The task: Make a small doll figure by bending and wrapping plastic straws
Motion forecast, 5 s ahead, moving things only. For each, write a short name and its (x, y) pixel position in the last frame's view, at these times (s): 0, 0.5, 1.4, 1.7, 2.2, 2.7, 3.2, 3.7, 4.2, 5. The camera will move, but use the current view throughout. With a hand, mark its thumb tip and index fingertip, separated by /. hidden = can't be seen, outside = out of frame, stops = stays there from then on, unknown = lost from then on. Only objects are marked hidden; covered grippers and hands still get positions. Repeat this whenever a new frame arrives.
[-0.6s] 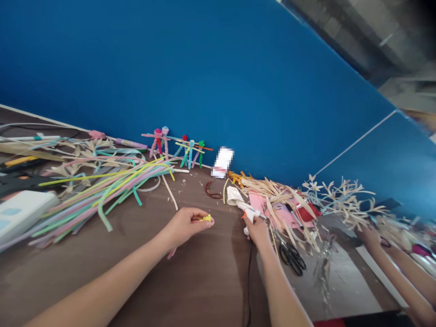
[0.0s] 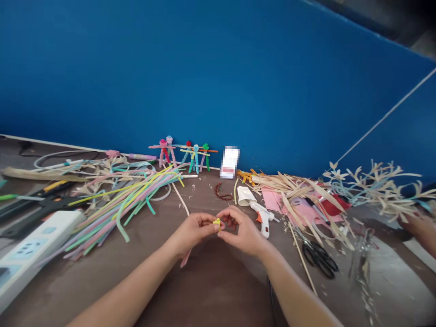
pink and yellow straw doll: (215, 223) (216, 225) (217, 225) (217, 226) (218, 226) (217, 225) (216, 224) (212, 221) (218, 221) (223, 227)
left hand: (224, 225)/(225, 226) (224, 226)/(223, 230) (224, 228)/(224, 226) (225, 229)/(225, 229) (226, 230)/(225, 229) (224, 231)/(223, 222) (223, 227)/(222, 219) (215, 218)/(216, 210) (219, 221)/(221, 213) (226, 233)/(227, 234)
right hand: (222, 233)/(217, 219) (223, 233)/(219, 224) (223, 234)/(222, 224) (223, 235)/(221, 230) (223, 235)/(219, 230) (226, 232)/(220, 229) (225, 234)/(227, 211) (229, 221)/(233, 210) (227, 219)/(224, 216) (227, 224)/(224, 216)

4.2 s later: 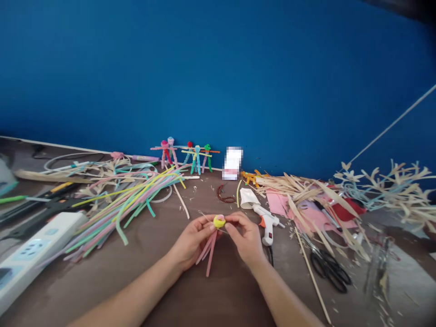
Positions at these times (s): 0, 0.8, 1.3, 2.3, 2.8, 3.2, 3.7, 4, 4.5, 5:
pink and yellow straw doll: (217, 226) (222, 233) (223, 236) (209, 215) (210, 214) (208, 217) (219, 228) stops
left hand: (217, 226)/(220, 218) (225, 240)/(226, 241) (224, 242)/(225, 252) (212, 221)/(213, 214) (212, 218)/(212, 220) (209, 218)/(210, 222) (219, 229)/(217, 236) (218, 233)/(218, 239) (218, 236)/(216, 245) (217, 235)/(219, 225)
right hand: (227, 224)/(223, 221) (226, 230)/(224, 221) (225, 234)/(222, 225) (210, 235)/(216, 238) (211, 234)/(212, 239) (218, 232)/(217, 232) (224, 228)/(221, 221) (226, 232)/(222, 223) (226, 233)/(221, 225) (225, 236)/(219, 224)

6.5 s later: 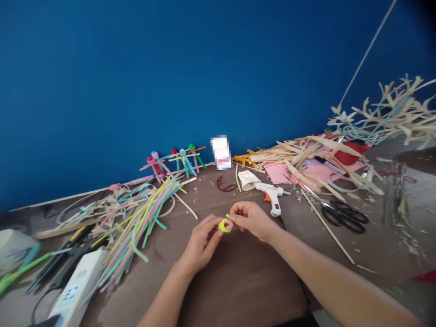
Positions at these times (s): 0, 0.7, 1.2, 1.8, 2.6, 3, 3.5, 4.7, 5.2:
left hand: (223, 232)/(229, 224) (223, 230)/(231, 227) (223, 229)/(229, 235) (225, 230)/(230, 226) (227, 231)/(230, 228) (228, 233)/(230, 231) (227, 231)/(228, 229) (225, 230)/(228, 228) (226, 232)/(227, 224)
right hand: (229, 218)/(233, 221) (228, 222)/(230, 224) (227, 223)/(229, 226) (228, 222)/(222, 219) (229, 225)/(225, 224) (229, 227)/(226, 230) (228, 223)/(224, 223) (229, 223)/(222, 218) (227, 224)/(224, 225)

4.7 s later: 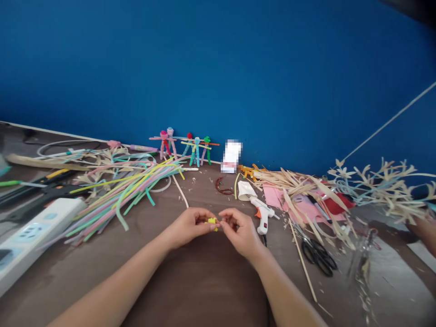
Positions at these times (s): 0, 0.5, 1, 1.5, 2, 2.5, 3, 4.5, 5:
pink and yellow straw doll: (213, 223) (212, 223) (212, 218) (201, 214) (213, 220) (223, 222) (214, 222) (211, 223) (217, 216)
left hand: (219, 227)/(219, 227) (219, 230)/(220, 223) (215, 218)/(215, 215) (202, 203)/(202, 200) (212, 217)/(210, 211) (199, 209)/(206, 201) (207, 217)/(211, 216) (207, 219)/(206, 225) (207, 215)/(212, 209)
right hand: (222, 223)/(218, 216) (221, 223)/(217, 223) (223, 220)/(221, 214) (214, 228)/(212, 219) (210, 225)/(210, 222) (227, 224)/(222, 221) (221, 224)/(217, 222) (217, 226)/(215, 229) (222, 220)/(219, 220)

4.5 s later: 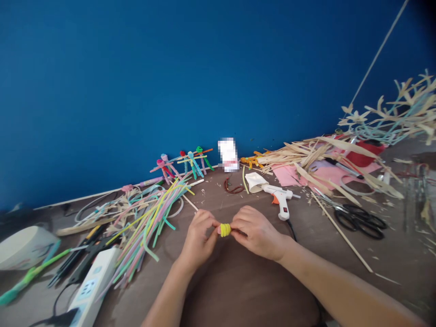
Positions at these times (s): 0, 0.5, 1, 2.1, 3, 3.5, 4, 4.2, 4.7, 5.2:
pink and yellow straw doll: (226, 230) (230, 220) (230, 223) (238, 209) (224, 212) (226, 215) (225, 215) (224, 216) (221, 214) (225, 216)
left hand: (221, 227)/(222, 233) (219, 224)/(223, 216) (223, 226)/(227, 222) (236, 229)/(235, 221) (226, 218)/(231, 215) (229, 222)/(233, 218) (226, 219)/(227, 223) stops
right hand: (232, 230)/(232, 234) (237, 223)/(233, 224) (237, 224)/(232, 225) (237, 210)/(238, 209) (229, 222)/(230, 221) (232, 224)/(233, 221) (227, 222)/(231, 228) (228, 221)/(229, 228) (227, 221)/(229, 228) (226, 223)/(228, 224)

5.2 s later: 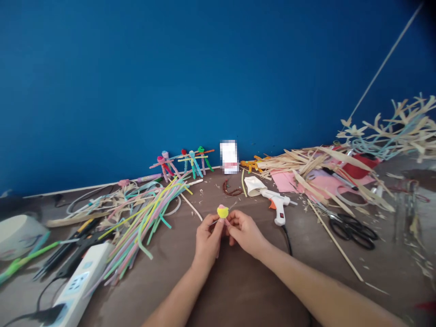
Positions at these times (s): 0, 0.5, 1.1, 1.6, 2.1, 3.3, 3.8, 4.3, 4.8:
right hand: (224, 224)/(226, 225) (226, 221)/(230, 226) (225, 218)/(230, 223) (227, 219)/(226, 218) (225, 221)/(226, 223) (226, 222)/(229, 226) (226, 226)/(230, 235) (223, 224)/(226, 233) (226, 221)/(228, 232)

